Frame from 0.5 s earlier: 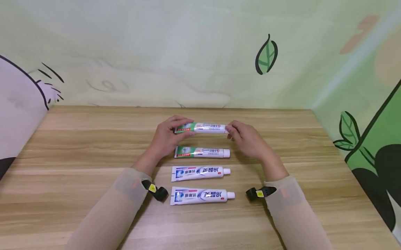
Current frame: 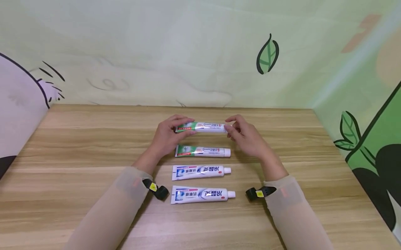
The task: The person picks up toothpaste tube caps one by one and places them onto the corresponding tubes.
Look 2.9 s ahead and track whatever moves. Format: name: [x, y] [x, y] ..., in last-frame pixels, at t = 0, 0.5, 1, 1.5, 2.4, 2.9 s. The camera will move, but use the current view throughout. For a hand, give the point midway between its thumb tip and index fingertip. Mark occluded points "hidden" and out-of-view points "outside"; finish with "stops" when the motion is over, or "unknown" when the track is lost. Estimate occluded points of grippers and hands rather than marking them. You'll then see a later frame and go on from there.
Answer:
green and white toothpaste tube: [202, 127] [202, 127] [202, 127] [202, 128] [202, 133] [202, 136]
white toothpaste cap: [229, 128] [229, 127] [229, 127] [228, 129] [227, 133] [226, 137]
right hand: [221, 125] [222, 128] [222, 129] [221, 130] [221, 134] [220, 137]

